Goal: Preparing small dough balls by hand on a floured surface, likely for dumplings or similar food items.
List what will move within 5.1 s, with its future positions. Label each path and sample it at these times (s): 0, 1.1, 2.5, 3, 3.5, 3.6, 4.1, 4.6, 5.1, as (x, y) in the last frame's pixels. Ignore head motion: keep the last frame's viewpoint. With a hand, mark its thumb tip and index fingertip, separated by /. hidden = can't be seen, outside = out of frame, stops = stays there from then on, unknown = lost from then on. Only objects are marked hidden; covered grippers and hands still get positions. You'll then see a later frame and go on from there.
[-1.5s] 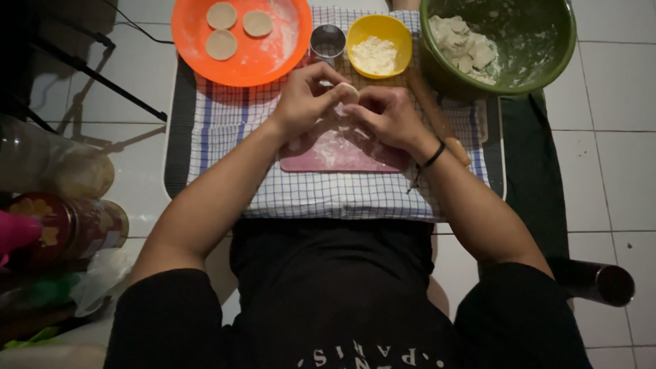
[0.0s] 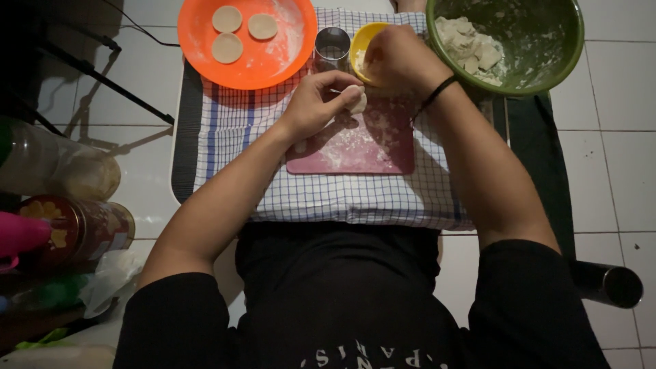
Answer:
small flattened dough piece: (356, 99) (357, 96) (352, 106) (348, 96) (351, 96) (353, 96) (355, 98) (351, 99) (339, 91)
left hand: (357, 95)/(363, 89) (354, 94)/(357, 88) (353, 102)/(353, 99) (346, 84)/(346, 86) (345, 97)/(345, 95) (347, 97)/(348, 95) (353, 97)/(354, 94) (346, 93)/(352, 86) (335, 77)/(342, 80)
right hand: (372, 66)/(374, 61) (371, 57)/(382, 58) (353, 116)/(360, 114) (351, 111)/(347, 108) (352, 109)/(352, 105) (352, 109)/(355, 108) (352, 111)/(351, 104) (358, 100)/(353, 100) (367, 108)/(363, 112)

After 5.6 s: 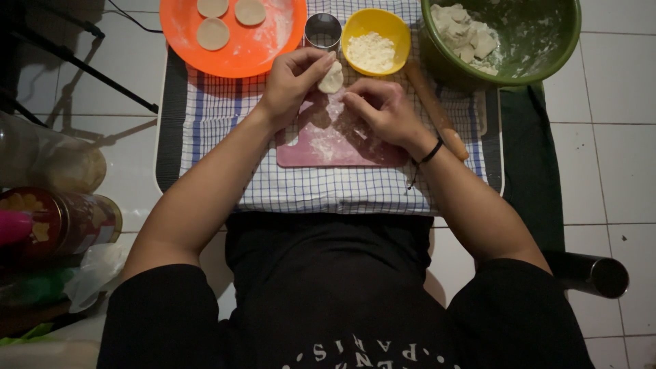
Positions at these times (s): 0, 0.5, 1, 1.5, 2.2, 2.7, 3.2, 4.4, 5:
small flattened dough piece: (331, 78) (344, 79) (344, 83) (350, 88) (351, 83) (349, 96) (350, 91) (347, 95) (346, 96)
left hand: (328, 62)/(335, 63) (339, 76)/(343, 59) (340, 77)/(344, 74) (344, 86)/(351, 72) (343, 83)/(346, 77) (344, 97)/(349, 92) (347, 92)/(351, 87) (342, 86)/(340, 86) (346, 93)/(345, 90)
right hand: (347, 101)/(342, 103) (345, 94)/(345, 101) (345, 94)/(342, 97) (343, 100)/(347, 112) (343, 98)/(342, 103) (341, 108)/(347, 117) (347, 106)/(348, 115) (338, 110)/(339, 110) (339, 111)/(346, 116)

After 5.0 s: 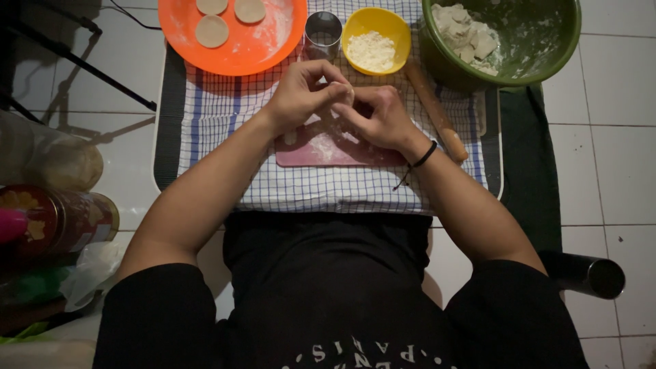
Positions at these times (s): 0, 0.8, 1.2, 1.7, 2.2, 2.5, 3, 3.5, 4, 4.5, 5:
left hand: (347, 93)/(345, 90) (345, 91)/(357, 73) (344, 86)/(342, 87) (346, 90)/(344, 89) (341, 82)/(342, 81) (347, 97)/(348, 95) (344, 84)/(344, 83) (344, 89)/(345, 85) (346, 92)/(341, 90) (344, 92)/(343, 90) (345, 92)/(349, 89)
right hand: (339, 110)/(346, 116) (344, 110)/(338, 112) (341, 103)/(344, 111) (344, 106)/(349, 119) (345, 97)/(342, 112) (343, 110)/(349, 122) (342, 104)/(341, 116) (340, 108)/(344, 113) stops

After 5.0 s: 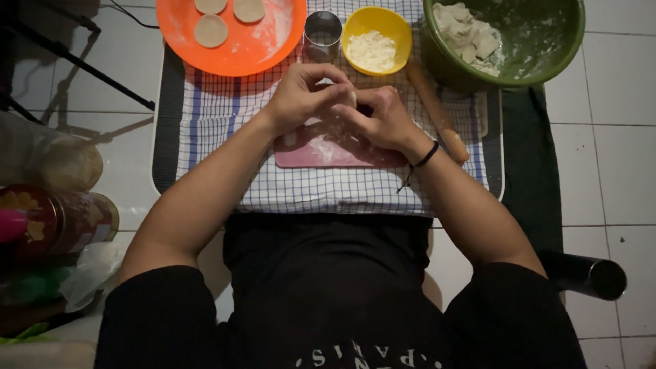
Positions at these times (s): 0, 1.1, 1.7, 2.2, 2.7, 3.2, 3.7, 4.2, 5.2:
small flattened dough piece: (350, 97) (349, 87) (352, 84) (352, 84) (353, 89) (347, 90) (346, 86) (348, 81) (344, 99)
left hand: (346, 93)/(350, 90) (345, 93)/(351, 76) (349, 83)/(347, 89) (348, 78)/(347, 92) (354, 105)/(344, 113) (351, 96)/(344, 112) (352, 98)/(343, 111) (350, 92)/(348, 95) (348, 97)/(346, 98)
right hand: (339, 112)/(348, 117) (346, 106)/(347, 113) (346, 97)/(361, 123) (353, 87)/(364, 119) (347, 95)/(357, 114) (348, 89)/(360, 119) (351, 92)/(360, 121) (350, 97)/(349, 113) (348, 101)/(350, 117)

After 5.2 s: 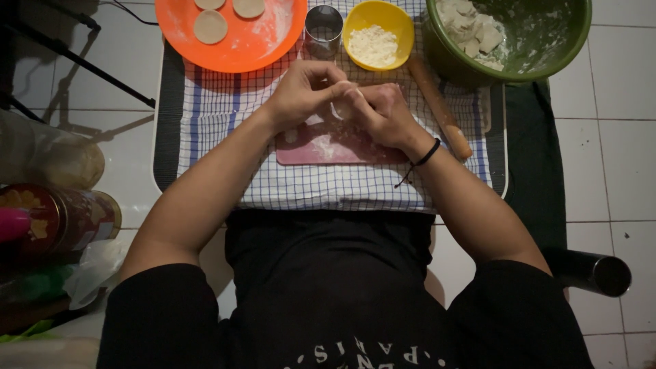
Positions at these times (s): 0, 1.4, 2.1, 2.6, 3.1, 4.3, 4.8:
right hand: (350, 96)/(352, 112) (342, 103)/(351, 117) (345, 100)/(348, 112) (340, 109)/(333, 100) (340, 109)/(350, 122) (342, 107)/(341, 112) (342, 106)/(340, 107)

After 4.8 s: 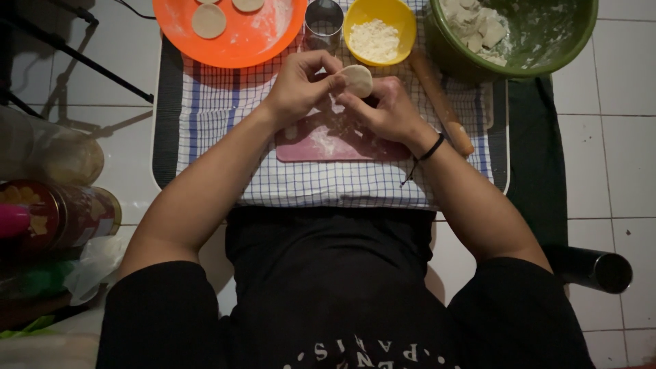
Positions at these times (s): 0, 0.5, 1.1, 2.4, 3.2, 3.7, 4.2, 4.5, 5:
small flattened dough piece: (356, 81) (358, 83) (357, 73) (348, 82) (343, 93) (346, 87) (345, 86) (342, 78) (348, 83)
left hand: (346, 83)/(341, 82) (349, 84)/(345, 80) (345, 81)/(350, 70) (350, 82)/(354, 80) (349, 84)/(350, 82) stops
right hand: (343, 102)/(341, 103) (344, 101)/(348, 109) (347, 91)/(344, 104) (348, 91)/(353, 109) (347, 92)/(343, 108) (342, 97)/(343, 108) (339, 102)/(343, 108) (345, 102)/(346, 106) (344, 94)/(351, 110)

